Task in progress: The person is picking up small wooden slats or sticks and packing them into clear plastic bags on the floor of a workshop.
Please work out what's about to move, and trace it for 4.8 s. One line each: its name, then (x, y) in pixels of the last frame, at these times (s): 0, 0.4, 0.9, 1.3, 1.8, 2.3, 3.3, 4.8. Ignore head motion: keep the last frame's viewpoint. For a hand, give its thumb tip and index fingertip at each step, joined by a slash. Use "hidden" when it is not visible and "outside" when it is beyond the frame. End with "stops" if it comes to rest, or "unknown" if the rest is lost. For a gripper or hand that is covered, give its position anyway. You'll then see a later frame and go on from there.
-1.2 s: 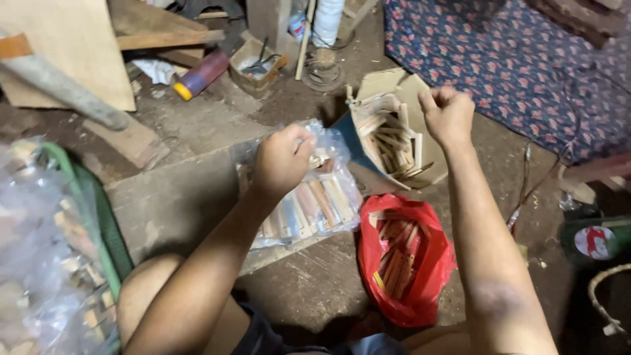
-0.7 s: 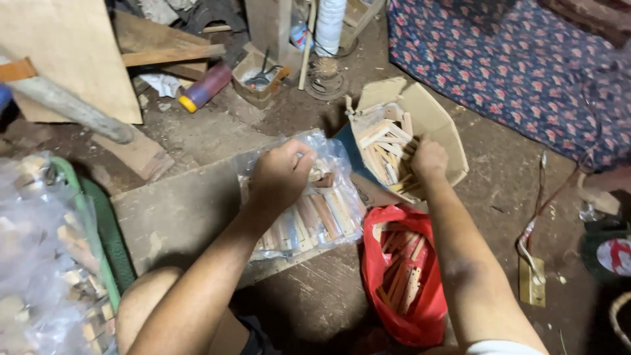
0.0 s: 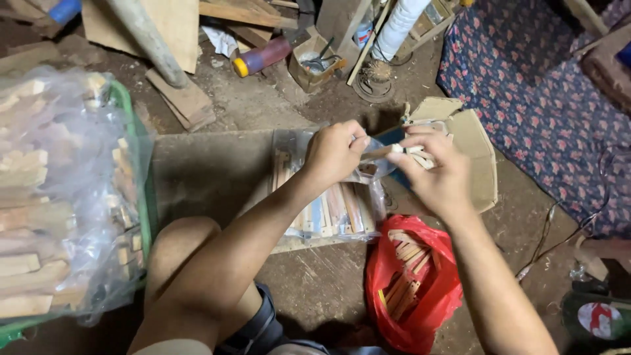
clear plastic bag of slats with a yellow piece: (365, 173) (352, 174) (351, 140) (279, 83) (244, 117) (150, 135) outside (16, 159)
clear plastic bag of plain wooden slats: (355, 212) (355, 212) (355, 212) (355, 212) (355, 212) (355, 212) hidden (362, 191)
left hand: (364, 141)/(364, 141) (355, 140)/(357, 140) (355, 188)/(359, 160) (317, 130)/(303, 96) (287, 123)/(262, 79) (122, 71)/(115, 60) (66, 122)/(46, 99) (317, 155)/(312, 154)
right hand: (390, 151)/(403, 142) (368, 149)/(371, 148) (414, 36)/(406, 46) (318, 151)/(324, 127) (312, 139)/(283, 133) (240, 145)/(229, 151) (62, 79)/(68, 102) (355, 207)/(365, 206)

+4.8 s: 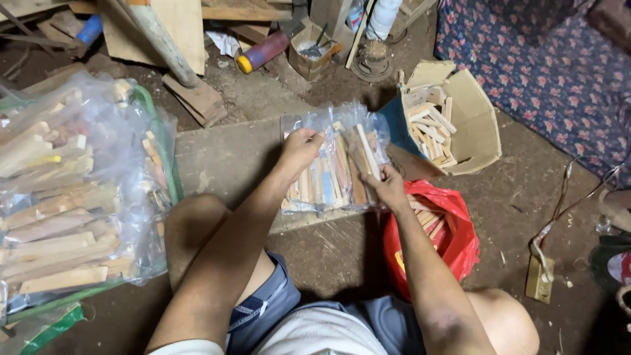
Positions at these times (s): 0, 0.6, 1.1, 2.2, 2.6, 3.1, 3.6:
clear plastic bag of plain wooden slats: (365, 158) (348, 173) (357, 193) (378, 176) (380, 169) (375, 170) (363, 167)
left hand: (320, 131)/(316, 132) (328, 135)/(328, 133) (376, 181)/(368, 181) (391, 147)/(388, 151) (368, 146)/(360, 146) (382, 158)/(381, 153) (378, 147)/(378, 148)
right hand: (361, 175)/(371, 174) (355, 195)/(362, 188) (384, 186)/(388, 169) (390, 188)/(402, 191) (414, 172)/(419, 174) (403, 196)/(404, 199) (424, 208)/(433, 222)

